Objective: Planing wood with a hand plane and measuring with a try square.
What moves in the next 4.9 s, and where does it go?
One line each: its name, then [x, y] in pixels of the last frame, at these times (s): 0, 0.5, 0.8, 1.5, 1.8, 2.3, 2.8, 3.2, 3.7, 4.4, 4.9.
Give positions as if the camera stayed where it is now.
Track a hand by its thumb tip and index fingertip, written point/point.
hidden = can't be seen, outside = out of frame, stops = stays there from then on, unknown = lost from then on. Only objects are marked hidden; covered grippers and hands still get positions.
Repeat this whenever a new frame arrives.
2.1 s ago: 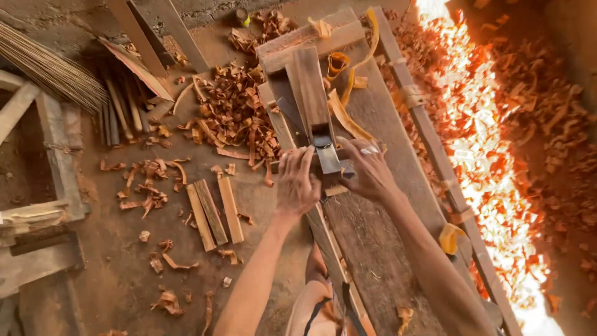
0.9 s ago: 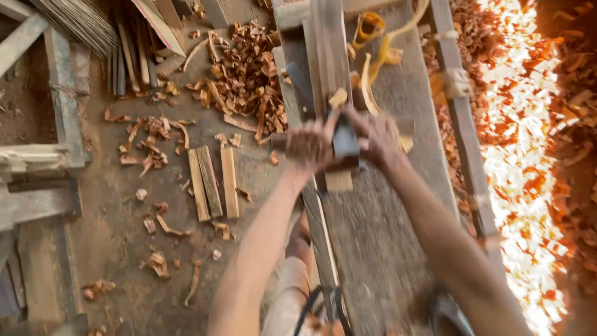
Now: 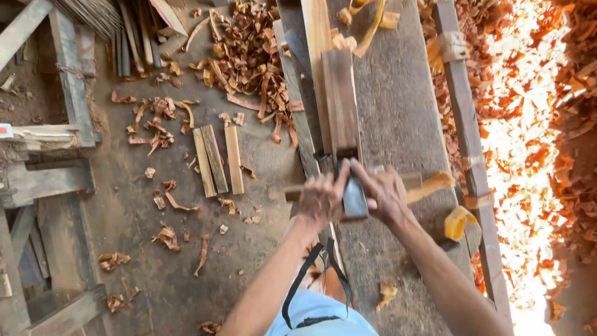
wooden hand plane: [344, 138] [335, 23] outside [345, 143] [334, 28] [328, 10] [326, 89] outside [332, 69] outside [328, 4]
left hand: [366, 200]/[344, 157] [356, 82]/[334, 49] [324, 61]/[319, 32] [342, 189]/[342, 165] [359, 88]/[334, 52] [356, 71]/[327, 31] [349, 154]/[326, 117] [340, 45]/[318, 14] [357, 128]/[331, 90] [347, 22]/outside [342, 46]/[320, 0]
right hand: [359, 192]/[353, 158] [344, 79]/[346, 53] [350, 60]/[344, 29] [358, 194]/[354, 166] [345, 86]/[347, 57] [330, 72]/[337, 38] [341, 152]/[337, 117] [330, 37]/[332, 8] [345, 125]/[342, 97] [331, 21]/outside [340, 39]/[337, 13]

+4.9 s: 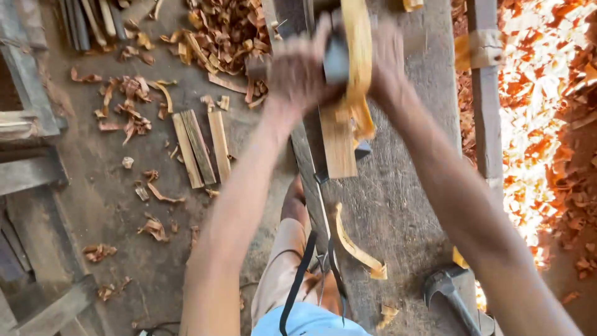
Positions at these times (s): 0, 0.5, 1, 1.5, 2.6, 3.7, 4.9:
wooden hand plane: [334, 28] [339, 86] [351, 153] [341, 97] [335, 10] outside outside
left hand: [350, 79]/[324, 25] [365, 159]/[335, 113] [355, 198]/[347, 172] [367, 176]/[339, 131] [369, 63]/[333, 9] [359, 49]/outside [355, 60]/[315, 11]
right hand: [347, 70]/[345, 43] [354, 145]/[349, 114] [369, 198]/[358, 169] [359, 164]/[350, 137] [339, 56]/[348, 17] [326, 37]/outside [326, 52]/[334, 9]

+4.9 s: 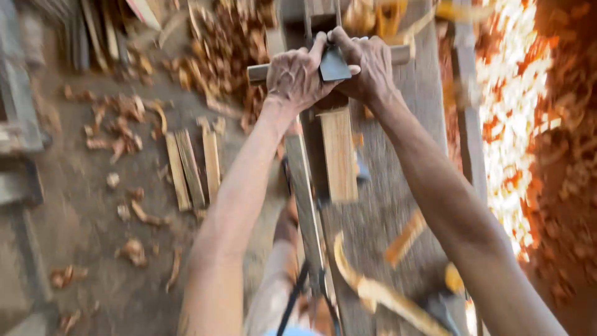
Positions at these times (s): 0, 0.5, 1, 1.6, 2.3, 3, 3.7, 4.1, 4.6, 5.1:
wooden hand plane: [326, 26] [324, 118] [316, 34] [343, 232] [325, 87] [325, 44] [329, 102] [330, 121] [313, 16] [335, 112]
left hand: [355, 81]/[319, 39] [349, 193]/[322, 149] [339, 102]/[314, 51] [335, 278]/[342, 244] [350, 156]/[322, 107] [347, 102]/[320, 58] [355, 180]/[328, 133] [352, 187]/[331, 151] [342, 35]/outside [356, 165]/[336, 128]
right hand: [327, 75]/[337, 37] [340, 183]/[334, 150] [323, 93]/[322, 46] [353, 277]/[351, 254] [335, 138]/[332, 110] [327, 91]/[332, 48] [346, 171]/[337, 139] [344, 184]/[342, 157] [322, 37]/[330, 21] [353, 165]/[344, 130]

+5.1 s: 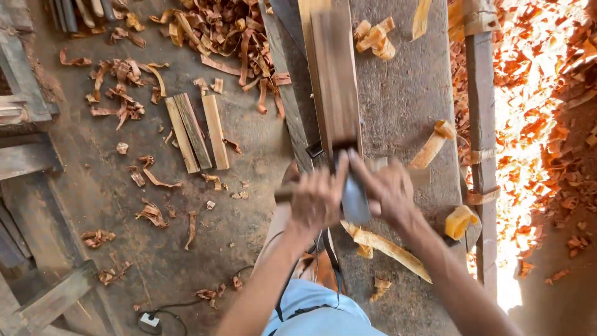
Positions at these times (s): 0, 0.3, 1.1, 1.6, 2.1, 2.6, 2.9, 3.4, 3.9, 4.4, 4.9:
wooden hand plane: [341, 126] [355, 99] outside [330, 186] outside [476, 257] outside outside outside outside outside
long planed wood piece: [312, 51] [312, 51] [312, 51] [312, 51] [312, 51] [312, 51] [358, 180] [359, 198] [363, 219] [364, 250] [359, 248]
metal try square: [291, 33] [291, 33] [291, 33] [291, 33] [291, 33] [291, 33] [291, 33] [291, 33] [291, 33] [291, 33] [368, 220]
left hand: [364, 189]/[342, 147] [356, 141]/[337, 109] [363, 23]/outside [357, 195]/[335, 157] [344, 86]/[319, 40] [294, 160]/[269, 151] [376, 213]/[348, 191] [342, 180]/[369, 190] [352, 193]/[363, 184] [371, 233]/[350, 201] [369, 236]/[350, 200]
right hand: [361, 185]/[351, 148] [356, 136]/[352, 106] [355, 11]/outside [365, 186]/[347, 160] [334, 75]/[331, 46] [391, 204]/[423, 170] [401, 285]/[428, 269] [397, 279]/[411, 257] [409, 269]/[410, 248] [363, 200]/[384, 182] [362, 192]/[388, 186]

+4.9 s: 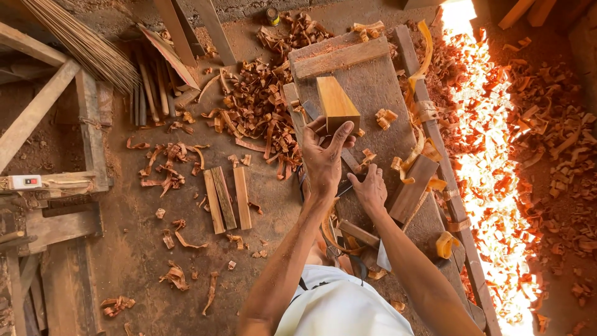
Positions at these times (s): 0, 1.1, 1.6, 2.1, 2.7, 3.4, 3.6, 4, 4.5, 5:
long planed wood piece: [337, 105] [344, 100] [347, 105] [329, 143] [339, 109] [336, 101] [332, 106] [331, 102] [333, 100] [336, 101]
metal try square: [352, 162] [327, 111] [326, 114] [388, 159] [384, 153] [383, 148] [384, 147] stops
left hand: [347, 128]/[331, 120] [351, 135]/[335, 123] [339, 138]/[329, 127] [317, 169]/[342, 176] [324, 121]/[352, 125] [323, 103]/[349, 109] [315, 100]/[337, 104] [316, 125]/[344, 107] [320, 130]/[343, 115] [322, 132]/[335, 122]
right hand: [349, 176]/[370, 169] [368, 107]/[361, 108] [368, 112]/[363, 113] [398, 184]/[398, 182] [385, 181]/[391, 177] [384, 181]/[391, 178] stops

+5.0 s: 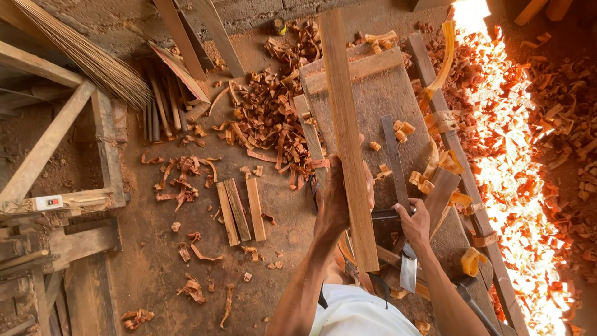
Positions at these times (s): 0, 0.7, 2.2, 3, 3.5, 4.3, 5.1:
long planed wood piece: [348, 142] [333, 118] [345, 120] [342, 99] [351, 121] [347, 109] [338, 82]
metal try square: [396, 170] [396, 179] [316, 122] [376, 84] [398, 142] [348, 97] [307, 92]
left hand: [333, 163]/[346, 150] [331, 117]/[306, 105] [359, 153]/[344, 138] [359, 132]/[343, 123] [362, 154]/[349, 143] [363, 152]/[352, 132] [360, 131]/[348, 107]
right hand: [397, 205]/[406, 202] [398, 212]/[407, 209] [363, 117]/[354, 117] [390, 115]/[388, 116] [404, 179]/[402, 177] [394, 97]/[390, 99] [347, 80]/[344, 86]

